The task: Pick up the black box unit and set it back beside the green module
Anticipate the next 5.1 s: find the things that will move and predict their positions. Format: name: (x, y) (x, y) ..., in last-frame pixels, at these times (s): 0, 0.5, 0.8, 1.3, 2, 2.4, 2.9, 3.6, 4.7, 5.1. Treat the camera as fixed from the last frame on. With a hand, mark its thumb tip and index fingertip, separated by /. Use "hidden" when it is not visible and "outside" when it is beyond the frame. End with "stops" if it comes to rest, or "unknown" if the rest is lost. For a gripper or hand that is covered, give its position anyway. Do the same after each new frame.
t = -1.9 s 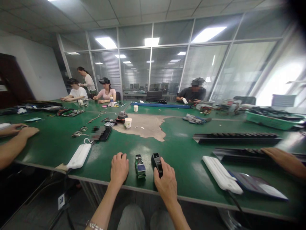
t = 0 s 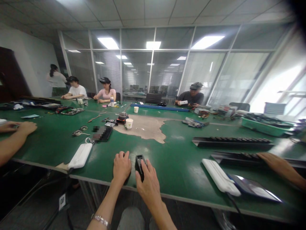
black box casing: (141, 166) (142, 165) (152, 156) (157, 165) (157, 166) (147, 161) (142, 166) (143, 168) (160, 164) (159, 166)
right hand: (139, 173)/(142, 161) (142, 169)/(144, 159) (152, 160)/(155, 150) (158, 169)/(160, 160) (157, 171)/(161, 161) (146, 165)/(150, 156) (141, 171)/(144, 160) (141, 175)/(147, 161) (159, 168)/(163, 158) (159, 171)/(162, 160)

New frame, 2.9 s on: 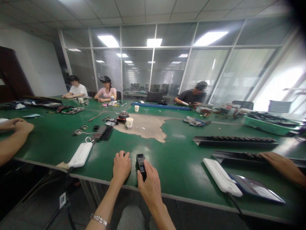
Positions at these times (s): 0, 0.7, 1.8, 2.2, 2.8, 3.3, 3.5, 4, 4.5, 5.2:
black box casing: (141, 165) (143, 167) (160, 163) (158, 165) (158, 165) (155, 160) (148, 161) (143, 166) (142, 166) (146, 161)
right hand: (141, 171)/(143, 160) (141, 174)/(147, 160) (159, 168)/(163, 157) (159, 170)/(162, 159) (158, 170)/(162, 160) (155, 164)/(159, 156) (147, 165)/(152, 155) (143, 171)/(146, 160) (141, 171)/(145, 158) (146, 164)/(149, 154)

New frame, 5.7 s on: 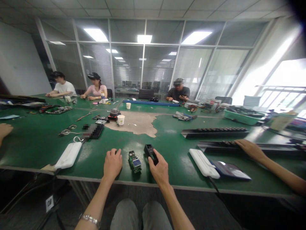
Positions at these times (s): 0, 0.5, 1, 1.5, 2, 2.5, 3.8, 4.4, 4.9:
black box casing: (151, 155) (149, 157) (150, 157) (138, 155) (133, 162) (133, 162) (146, 158) (143, 154) (134, 157)
right hand: (151, 157)/(154, 149) (148, 161)/(152, 151) (149, 161)/(153, 151) (139, 160)/(142, 150) (133, 168)/(135, 156) (131, 167)/(135, 153) (146, 162)/(150, 151) (144, 158)/(146, 149) (134, 163)/(136, 152)

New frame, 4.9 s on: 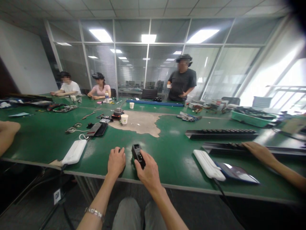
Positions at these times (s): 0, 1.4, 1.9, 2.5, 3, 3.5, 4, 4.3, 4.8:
black box casing: (138, 156) (138, 161) (140, 162) (140, 163) (138, 161) (149, 154) (153, 159) stops
right hand: (138, 161)/(140, 151) (135, 167)/(141, 154) (153, 164)/(148, 155) (136, 168)/(147, 154) (136, 166)/(141, 155) (146, 157)/(153, 148) (152, 161)/(158, 153) (152, 163)/(158, 154) (154, 161)/(158, 154)

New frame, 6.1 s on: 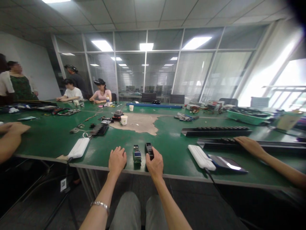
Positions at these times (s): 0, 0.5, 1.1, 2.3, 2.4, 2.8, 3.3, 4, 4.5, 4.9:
black box casing: (149, 152) (144, 147) (135, 150) (136, 153) (136, 153) (142, 144) (151, 152) (151, 152) (150, 152) (137, 149)
left hand: (125, 153)/(125, 149) (124, 152)/(125, 155) (124, 152)/(125, 155) (124, 152)/(124, 150) (124, 152)/(124, 150) (125, 152)/(125, 151) (124, 152)/(124, 150) stops
right hand: (149, 154)/(152, 147) (144, 149)/(147, 143) (134, 151)/(137, 144) (134, 155)/(142, 148) (134, 155)/(141, 148) (140, 145)/(147, 139) (149, 153)/(156, 147) (151, 153)/(158, 146) (149, 153)/(154, 147) (135, 149)/(141, 143)

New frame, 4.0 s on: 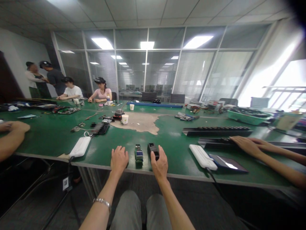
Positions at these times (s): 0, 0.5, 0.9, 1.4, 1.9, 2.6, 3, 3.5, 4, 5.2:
black box casing: (153, 152) (152, 152) (139, 148) (136, 152) (137, 152) (151, 150) (151, 152) (151, 152) (151, 149) (138, 153)
right hand: (153, 153)/(160, 146) (151, 152)/(156, 147) (138, 149)/(143, 142) (135, 154)/(140, 147) (136, 155)/(143, 146) (149, 152)/(157, 143) (150, 154)/(157, 146) (149, 154)/(157, 145) (150, 150)/(157, 144) (134, 154)/(143, 144)

